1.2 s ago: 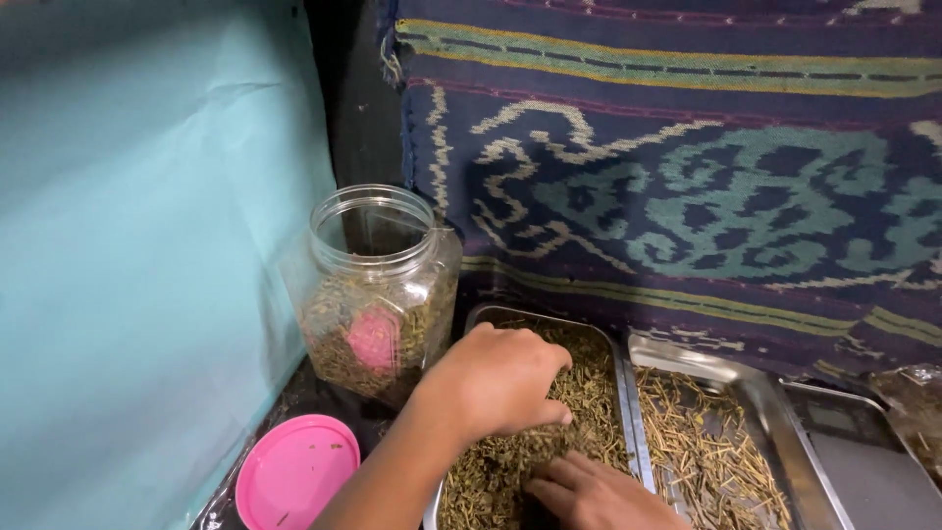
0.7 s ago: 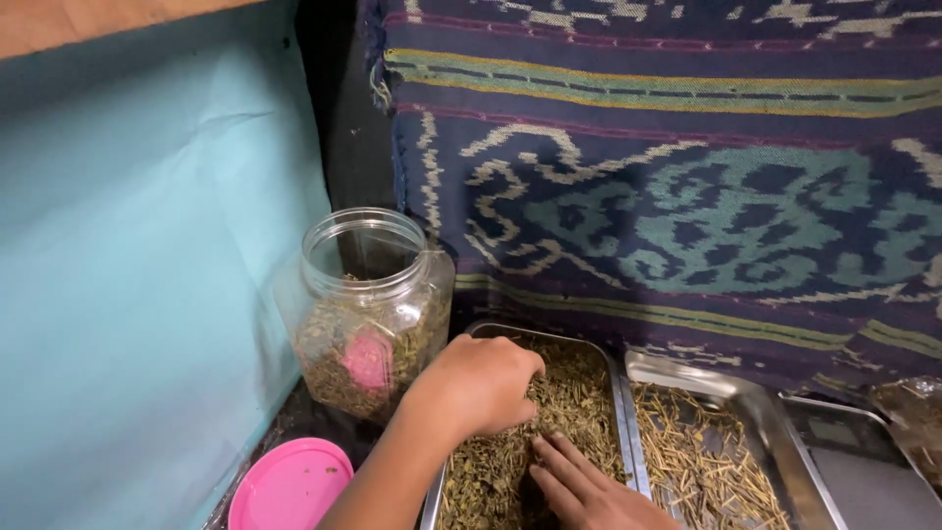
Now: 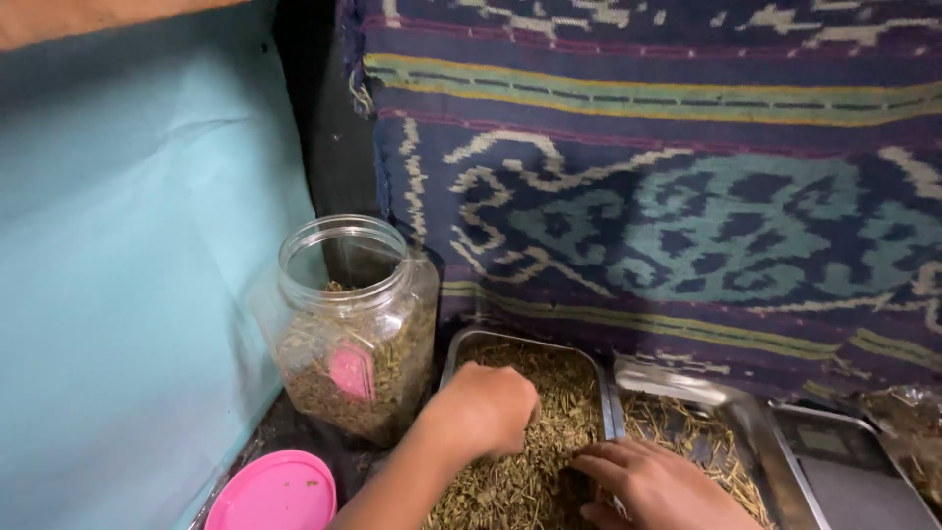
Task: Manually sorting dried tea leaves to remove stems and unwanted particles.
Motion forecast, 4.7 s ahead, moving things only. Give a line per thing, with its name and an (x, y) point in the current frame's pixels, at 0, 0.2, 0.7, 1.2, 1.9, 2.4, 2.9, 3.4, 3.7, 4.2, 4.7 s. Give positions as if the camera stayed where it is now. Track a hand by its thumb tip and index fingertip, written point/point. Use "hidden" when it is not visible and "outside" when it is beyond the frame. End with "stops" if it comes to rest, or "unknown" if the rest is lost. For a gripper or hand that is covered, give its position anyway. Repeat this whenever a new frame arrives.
small dried tea stem: hidden hidden hidden hidden (614, 460) (612, 456) (609, 465) (634, 454) hidden hidden hidden
left hand: (501, 424)/(502, 442) (506, 446)/(503, 445) (522, 436)/(518, 438) (562, 443)/(537, 457) (562, 459)/(542, 443) (607, 464)/(579, 456) (604, 469)/(581, 464) (595, 460)/(568, 461) (573, 461)/(549, 434) (570, 461)/(551, 425) (566, 462)/(548, 423)
right hand: (579, 509)/(567, 457) (578, 513)/(572, 460) (584, 511)/(574, 453) (588, 473)/(597, 443) (614, 464)/(621, 465) (615, 466)/(621, 459) (605, 477)/(619, 466) (626, 460)/(640, 462) (687, 450)/(698, 418) (581, 526)/(599, 529) outside/(565, 509)

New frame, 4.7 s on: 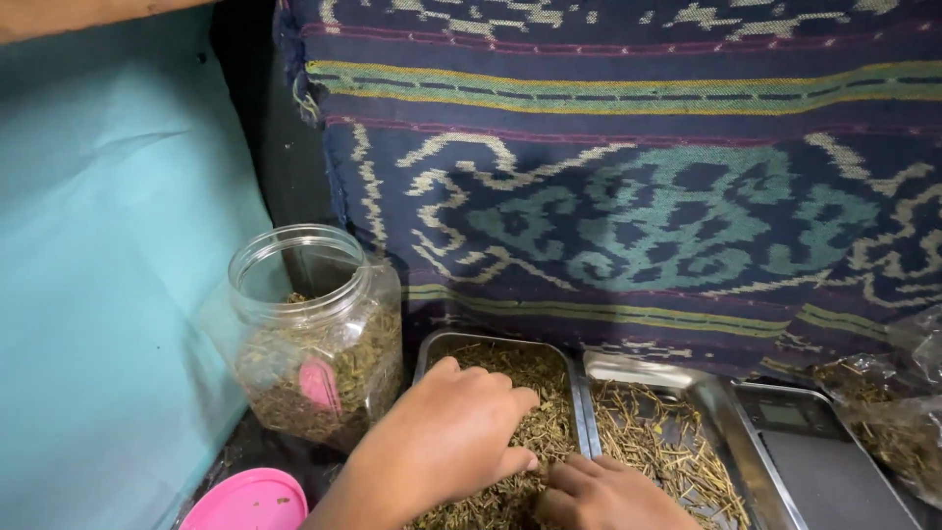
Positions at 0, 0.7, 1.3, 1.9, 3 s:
small dried tea stem: hidden hidden hidden (543, 465) (565, 442)
left hand: (531, 464)/(514, 426) (532, 463)/(513, 428) (523, 445)/(503, 418) (533, 465)/(525, 431) (568, 479)/(533, 451)
right hand: outside/(540, 512) outside/(507, 517) (548, 491)/(531, 455) (538, 477)/(546, 468) (574, 445)/(562, 453)

